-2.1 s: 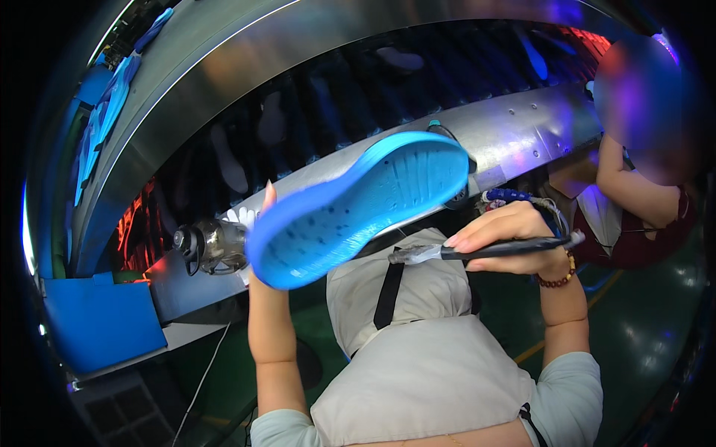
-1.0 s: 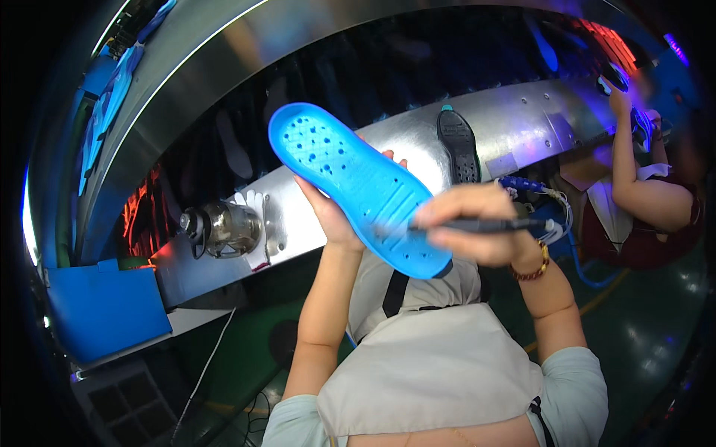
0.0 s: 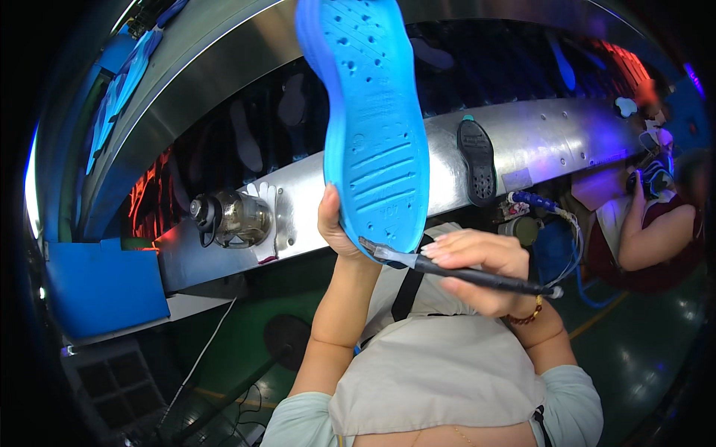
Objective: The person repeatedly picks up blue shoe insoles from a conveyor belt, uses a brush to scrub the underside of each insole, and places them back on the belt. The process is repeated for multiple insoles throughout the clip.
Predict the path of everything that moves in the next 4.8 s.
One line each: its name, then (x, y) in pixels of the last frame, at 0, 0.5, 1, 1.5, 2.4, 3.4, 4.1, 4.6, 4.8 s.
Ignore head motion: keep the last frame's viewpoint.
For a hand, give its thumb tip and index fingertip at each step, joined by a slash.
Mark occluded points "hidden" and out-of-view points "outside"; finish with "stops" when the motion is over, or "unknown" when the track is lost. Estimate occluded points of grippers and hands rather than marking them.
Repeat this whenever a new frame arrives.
black-handled brush with tube: (453, 270) (478, 239) (495, 271) (520, 244) (513, 185) (519, 194) (540, 190) (526, 183) (505, 179)
blue shoe sole: (373, 121) (404, 110) (457, 189) (439, 206) (417, 150) (162, 37) stops
blue shoe sole: hidden hidden hidden hidden outside outside outside (417, 179) (442, 183)
left hand: (307, 186)/(368, 127) (328, 150)/(388, 120) (389, 167)/(416, 174) (389, 187)/(399, 191) (363, 156)/(397, 147) outside (263, 1)/outside (400, 168)/(422, 163) (405, 157)/(440, 149)
right hand: (444, 282)/(440, 261) (466, 256)/(462, 238) (483, 276)/(469, 275) (506, 249)/(492, 242) (478, 195)/(473, 183) (517, 189)/(510, 185) (532, 187)/(531, 177) (507, 176)/(500, 162) (493, 180)/(483, 167)

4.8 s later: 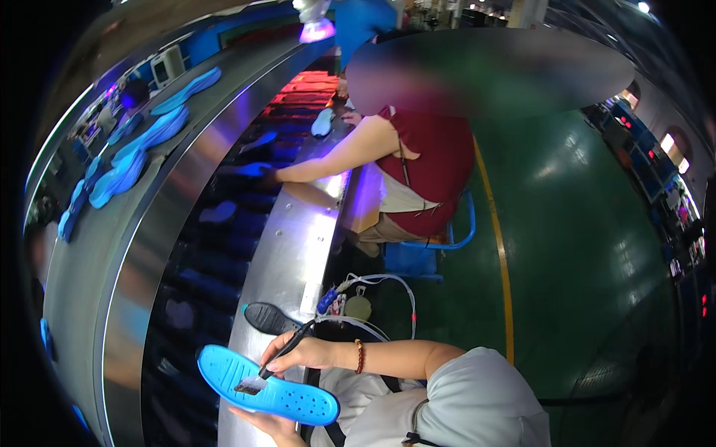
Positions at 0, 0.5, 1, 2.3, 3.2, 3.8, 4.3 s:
black-handled brush with tube: (280, 354) (269, 346) (281, 404) (297, 407) (290, 410) (311, 409) (316, 402)
blue shoe sole: (268, 389) (279, 393) (254, 396) (212, 427) (199, 395) (256, 385) (282, 402)
left hand: (233, 404)/(245, 371) (245, 411)/(274, 364) (231, 421)/(243, 378) outside/(192, 406) outside/(214, 401) (248, 432)/(254, 400) (251, 437)/(262, 416)
right hand: (273, 367)/(262, 365) (264, 348)/(256, 345) (276, 412)/(266, 406) (305, 420)/(286, 420) (297, 418)/(281, 413) (320, 427)/(303, 431) (326, 413)/(312, 418)

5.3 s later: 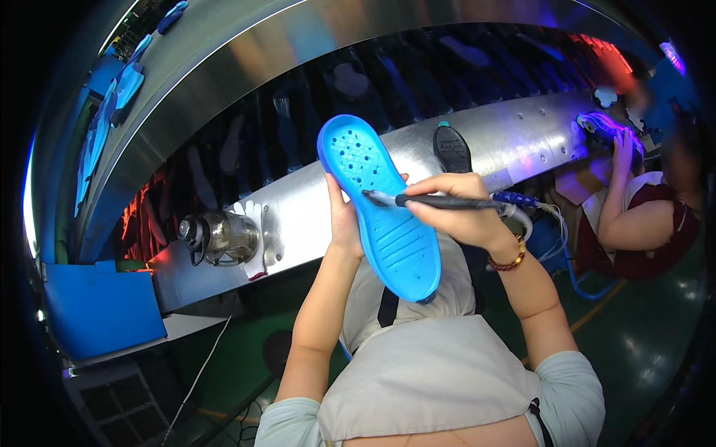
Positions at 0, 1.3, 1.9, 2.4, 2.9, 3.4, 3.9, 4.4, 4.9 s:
black-handled brush with tube: (434, 201) (468, 254) (491, 242) (458, 226) (455, 272) (465, 251) (470, 268) (485, 250) (498, 200)
blue shoe sole: (380, 208) (361, 172) (359, 164) (367, 140) (374, 123) (387, 122) (455, 187) (437, 211) (414, 207)
left hand: (320, 176)/(380, 158) (293, 162)/(361, 124) (272, 158)/(359, 106) (308, 222)/(373, 142) (309, 189)/(368, 129) (310, 173)/(375, 127) (379, 173)/(409, 171) (385, 197)/(390, 198) (357, 210)/(368, 201)
right hand: (414, 215)/(407, 198) (427, 257)/(421, 244) (479, 254)/(472, 237) (461, 231)/(452, 219) (441, 266)/(439, 250) (453, 254)/(449, 240) (465, 271)/(450, 270) (479, 255)/(467, 247) (491, 217)/(480, 203)

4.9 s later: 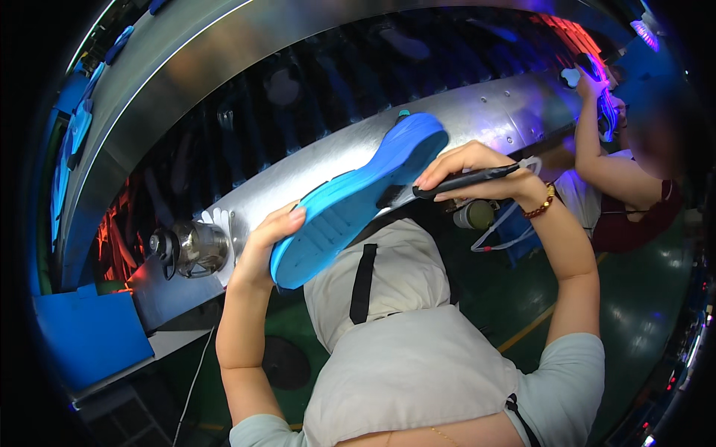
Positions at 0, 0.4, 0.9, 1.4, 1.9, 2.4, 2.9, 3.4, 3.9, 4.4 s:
black-handled brush with tube: (450, 184) (399, 216) (400, 201) (404, 192) (452, 182) (444, 190) (439, 193) (466, 172) (455, 152) (398, 131)
blue shoe sole: (358, 201) (355, 178) (360, 163) (349, 154) outside (169, 14) stops
blue shoe sole: outside outside outside outside outside outside outside outside (329, 183) (374, 195)
left hand: (293, 212)/(312, 200) (290, 197)/(323, 182) (301, 187)/(341, 171) (302, 177)/(332, 165) (144, 54)/(187, 16) outside outside outside/(199, 1) (283, 196)/(340, 167) (314, 185)/(386, 166)
right hand: (444, 204)/(429, 190) (392, 222)/(376, 212) (393, 195)/(389, 187) (381, 188)/(374, 178) (465, 180)/(453, 171) (454, 186)/(440, 182) (448, 189)/(436, 185) (458, 172)/(456, 159) (461, 154)/(454, 145) (394, 129)/(388, 126)

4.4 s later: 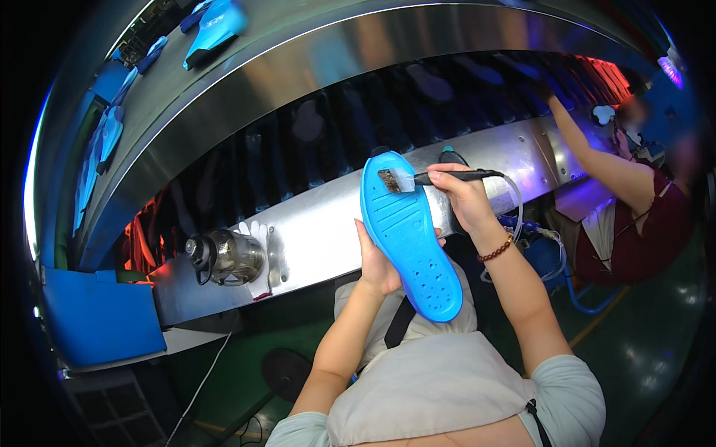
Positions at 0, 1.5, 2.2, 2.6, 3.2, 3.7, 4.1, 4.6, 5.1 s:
black-handled brush with tube: (436, 178) (448, 223) (456, 253) (466, 226) (457, 242) (500, 249) (497, 225) (485, 228) (435, 266)
blue shoe sole: (408, 237) (378, 211) (326, 190) (320, 176) (419, 142) (435, 225) (420, 226) (364, 199) (378, 205)
left hand: (352, 221)/(421, 209) (311, 216)/(358, 180) (259, 211)/(323, 150) (247, 193)/(323, 131) (330, 204)/(358, 180) (374, 213)/(396, 222) (336, 212)/(368, 213) (287, 187)/(335, 174) (322, 187)/(377, 171)
right hand: (433, 176)/(427, 171) (433, 249)/(424, 233) (447, 270)/(435, 255) (456, 244)/(446, 227) (449, 261)/(438, 247) (484, 269)/(468, 263) (492, 248)/(478, 238) (473, 243)/(461, 224) (429, 264)/(425, 256)

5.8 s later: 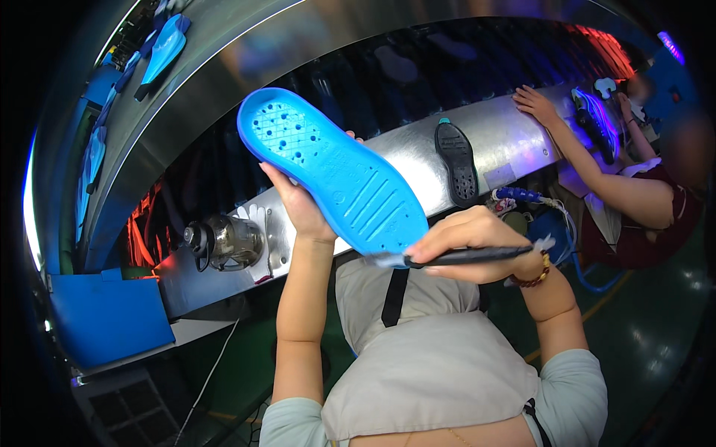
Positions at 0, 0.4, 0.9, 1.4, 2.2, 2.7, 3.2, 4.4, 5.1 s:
black-handled brush with tube: (453, 257) (458, 215) (448, 244) (452, 227) (488, 250) (483, 187) (476, 144) (483, 178) (486, 177)
blue shoe sole: (333, 173) (319, 155) (333, 109) (363, 100) (450, 185) (446, 167) (443, 171) hidden hidden
left hand: (261, 167)/(318, 124) (233, 145)/(304, 93) (274, 174)/(337, 113) (295, 156)/(350, 115) (387, 176)/(399, 179) (379, 169)/(409, 172) (383, 165)/(410, 172) (580, 244)/(652, 323) (530, 283)/(649, 355)
right hand: (435, 265)/(421, 251) (453, 235)/(442, 220) (429, 243)/(425, 227) (438, 236)/(430, 220) (473, 250)/(456, 251) (474, 196)/(461, 187) (465, 142)/(466, 136) (489, 172)/(477, 168) (489, 172)/(478, 168)

